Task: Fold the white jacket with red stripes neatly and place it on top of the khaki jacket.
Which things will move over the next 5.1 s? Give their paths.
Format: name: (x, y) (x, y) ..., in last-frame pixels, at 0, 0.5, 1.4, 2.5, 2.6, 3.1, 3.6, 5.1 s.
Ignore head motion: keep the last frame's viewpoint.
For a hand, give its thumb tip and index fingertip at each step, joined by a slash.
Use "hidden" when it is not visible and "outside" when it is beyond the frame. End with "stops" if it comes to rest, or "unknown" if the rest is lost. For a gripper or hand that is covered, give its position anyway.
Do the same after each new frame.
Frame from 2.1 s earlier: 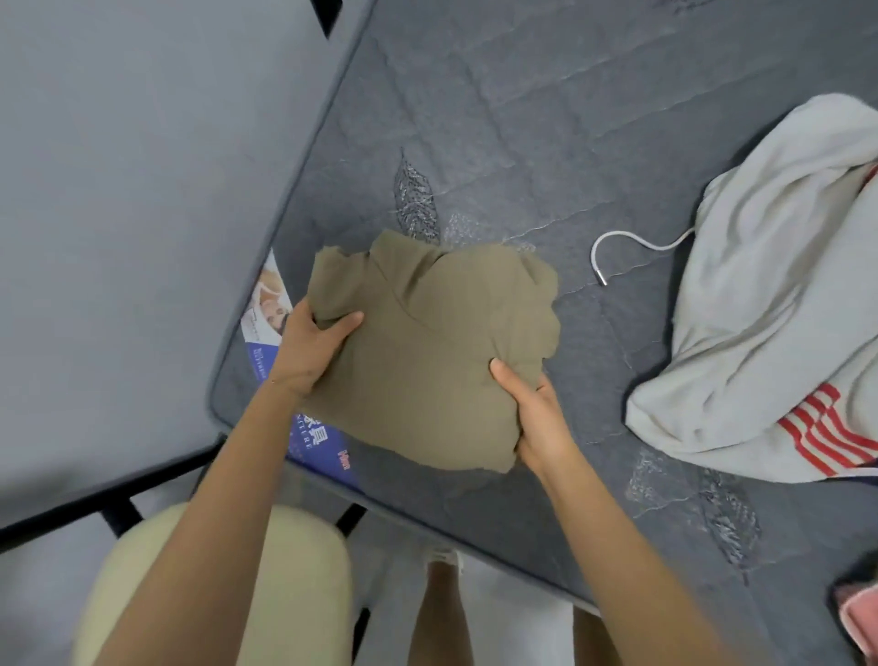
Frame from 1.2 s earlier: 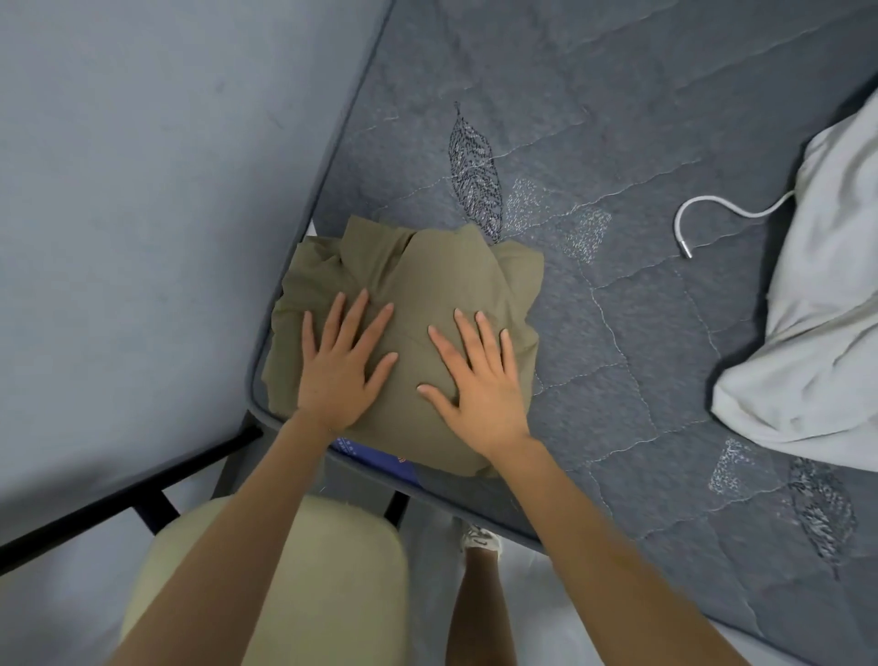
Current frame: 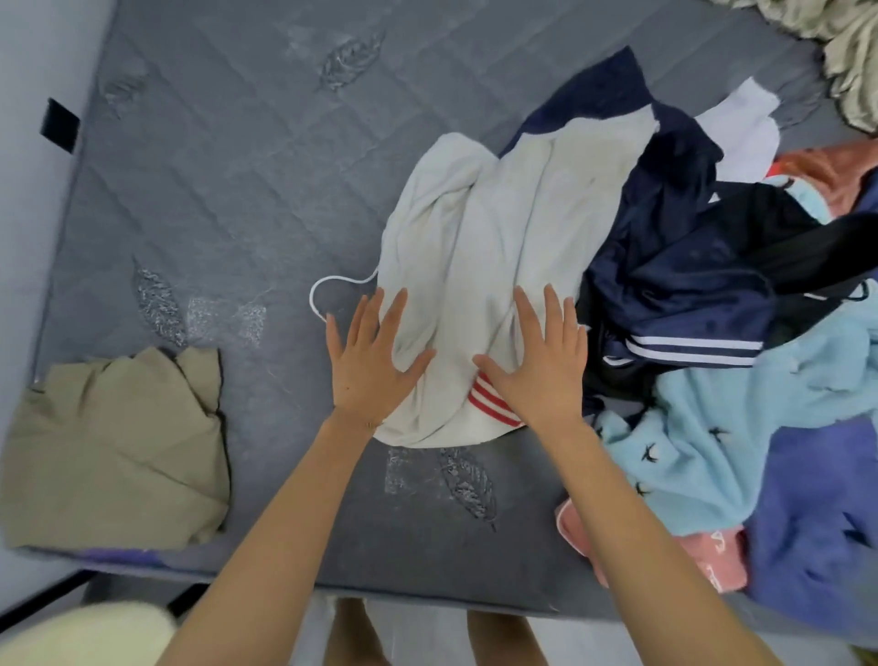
white jacket with red stripes: (487, 275) (487, 275) (475, 213) (394, 275) (387, 260) (460, 247) (556, 246) outside
left hand: (431, 347)/(399, 292) (463, 389)/(435, 329) (402, 282)/(434, 282) unknown
right hand: (477, 352)/(525, 289) (498, 395)/(551, 356) (524, 243)/(515, 280) unknown

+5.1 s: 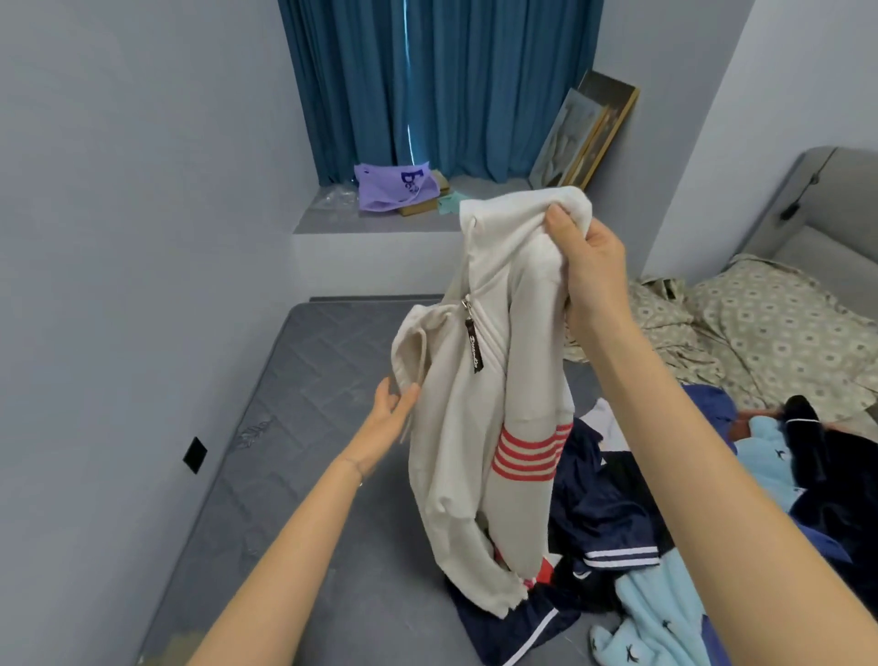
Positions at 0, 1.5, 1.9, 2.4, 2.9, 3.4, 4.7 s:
white jacket with red stripes: (487, 405) (498, 456) (475, 488) outside hidden outside (514, 576)
left hand: (420, 382)/(404, 372) (462, 416)/(472, 423) (428, 384)/(445, 394) (476, 394)/(484, 394) (649, 628)/(644, 602) (492, 534)/(500, 531) (513, 517)/(504, 491)
right hand: (546, 212)/(542, 229) (582, 354)/(580, 358) (590, 400)/(591, 400) (785, 459)/(789, 481) outside (738, 540)/(726, 521) (557, 521)/(574, 498)

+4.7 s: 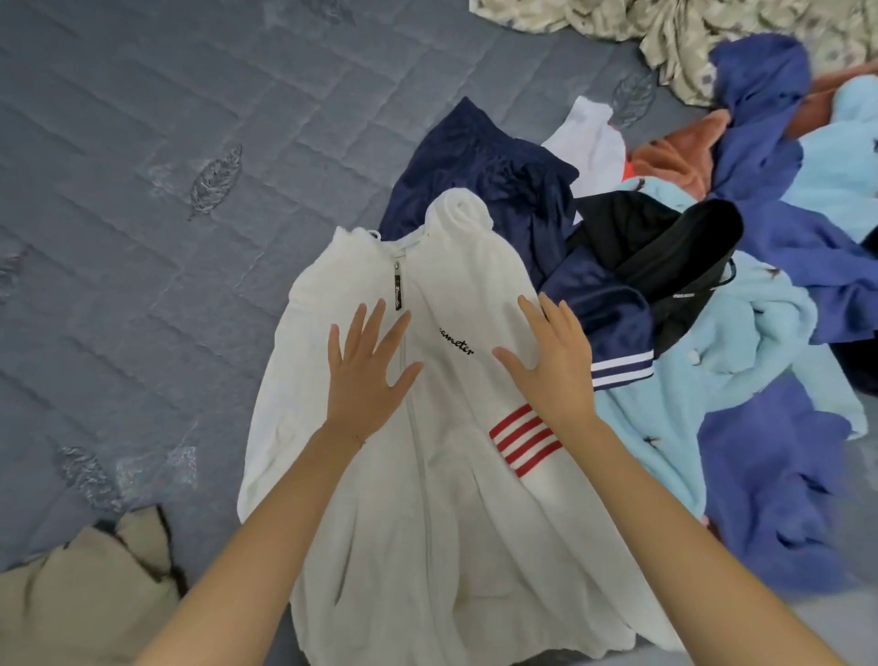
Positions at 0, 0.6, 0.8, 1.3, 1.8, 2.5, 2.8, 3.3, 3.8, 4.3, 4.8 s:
white jacket with red stripes: (425, 446) (447, 438) (456, 429) (520, 424) (597, 412) (652, 397) (635, 389) (658, 388) (596, 417) (456, 451) (408, 431)
left hand: (420, 358)/(403, 313) (535, 342)/(541, 343) (549, 305)/(555, 302) (649, 323)/(656, 302) (731, 289)/(711, 302) (784, 279)/(777, 292) (760, 291)/(752, 289) outside (734, 300)/(751, 299) (386, 345)/(397, 336) (282, 363)/(295, 374)
right hand: (495, 348)/(524, 303) (567, 380)/(572, 384) (566, 401)/(579, 383) (672, 372)/(709, 407) (756, 368)/(808, 392) outside outside outside (797, 306)/(766, 292) (550, 357)/(598, 374) (469, 291)/(512, 291)

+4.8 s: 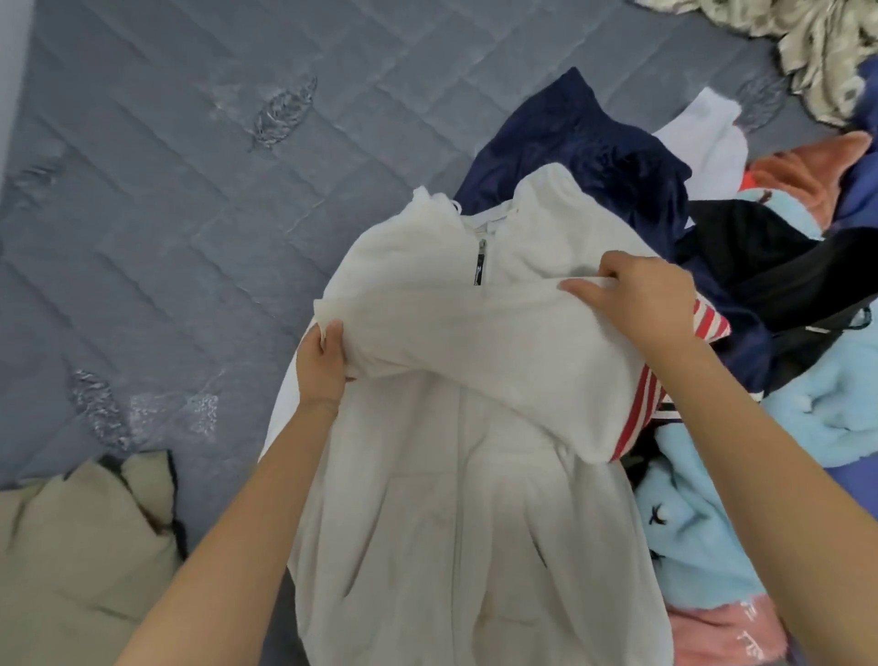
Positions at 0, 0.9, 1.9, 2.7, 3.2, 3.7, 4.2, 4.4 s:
white jacket with red stripes: (466, 426) (466, 423) (452, 439) (423, 437) (366, 452) (331, 456) (344, 447) (354, 443)
left hand: (334, 323)/(347, 338) (407, 386)/(394, 345) (288, 518)/(298, 516) (238, 486)/(259, 504) (112, 527)/(109, 539) outside/(9, 554) (60, 577)/(75, 546) (100, 578)/(87, 552)
right hand: (565, 280)/(616, 289) (483, 358)/(505, 306) (310, 474)/(305, 498) (308, 404)/(300, 395) (224, 445)/(262, 397) (159, 447)/(160, 439) (200, 468)/(191, 446) (210, 458)/(209, 452)

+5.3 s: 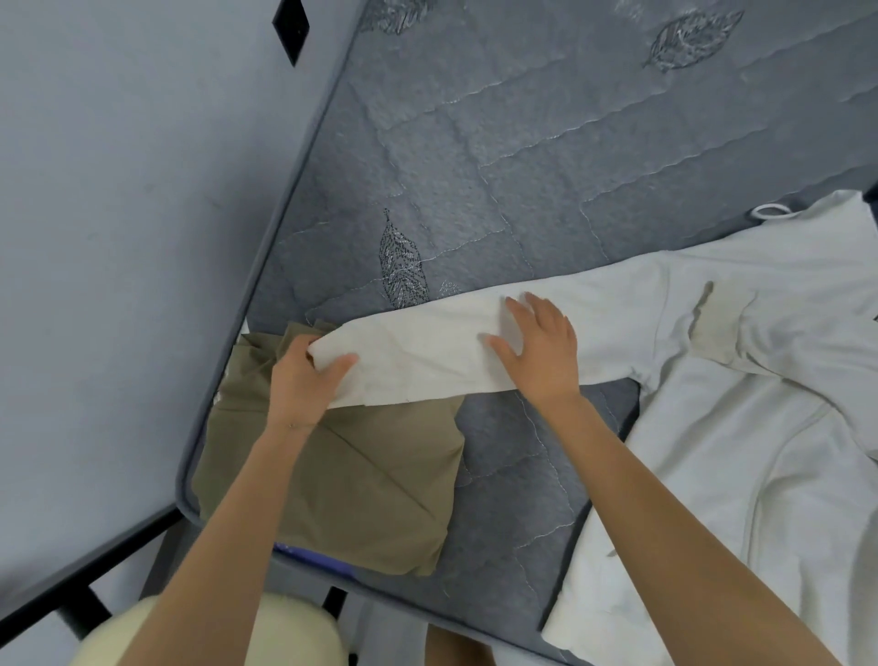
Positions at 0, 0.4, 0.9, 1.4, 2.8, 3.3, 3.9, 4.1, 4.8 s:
white jacket with red stripes: (782, 426) (774, 439) (829, 458) (794, 465) (783, 461) (783, 461) (774, 449) (783, 454) (821, 478)
left hand: (353, 353)/(328, 347) (397, 334)/(397, 340) (668, 375)/(691, 356) (731, 383)/(713, 353) (817, 443)/(816, 395) (706, 570)/(697, 510) (607, 603)/(583, 591) (613, 625)/(597, 601) (641, 634)/(635, 613)
right hand: (486, 331)/(509, 305) (492, 319)/(499, 299) (688, 330)/(638, 327) outside outside outside outside outside outside

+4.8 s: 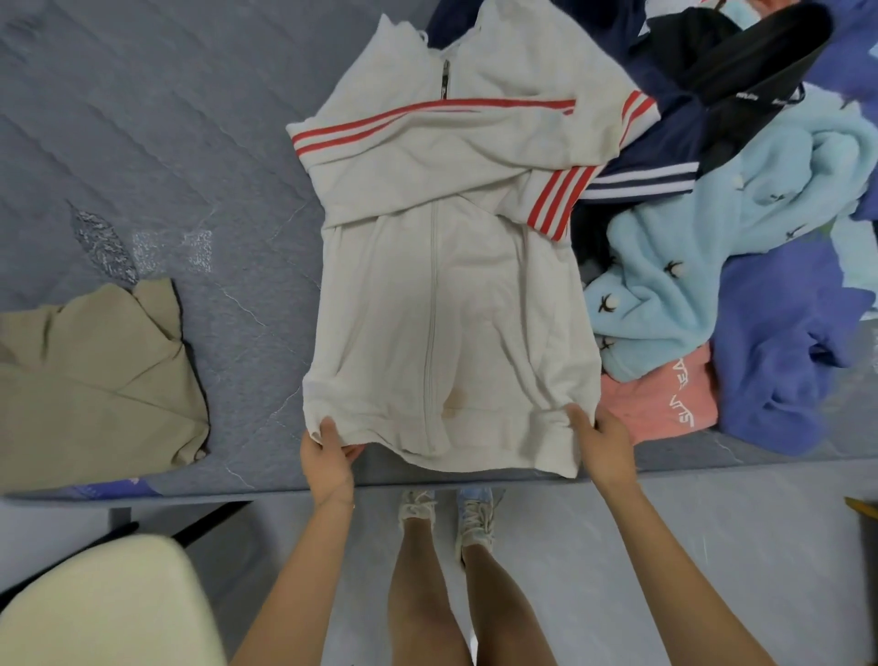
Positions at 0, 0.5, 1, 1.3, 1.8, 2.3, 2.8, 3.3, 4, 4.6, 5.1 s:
white jacket with red stripes: (453, 247) (448, 167) (454, 134) (458, 129) (463, 149) (457, 155) (461, 130) (455, 130) (451, 103) (451, 91) (436, 50)
left hand: (327, 418)/(331, 408) (275, 181)/(291, 176) (269, 49)/(284, 59) (313, 48)/(320, 54) (412, 118)/(391, 85) (385, 18)/(383, 48) (387, 22)/(399, 24) (370, 4)/outside outside outside outside
right hand: (573, 405)/(566, 417) (581, 156)/(574, 154) (634, 16)/(631, 41) (590, 1)/(580, 17) (520, 85)/(553, 54) (500, 18)/(526, 21) outside/(502, 16) (483, 9)/(493, 14) outside outside outside

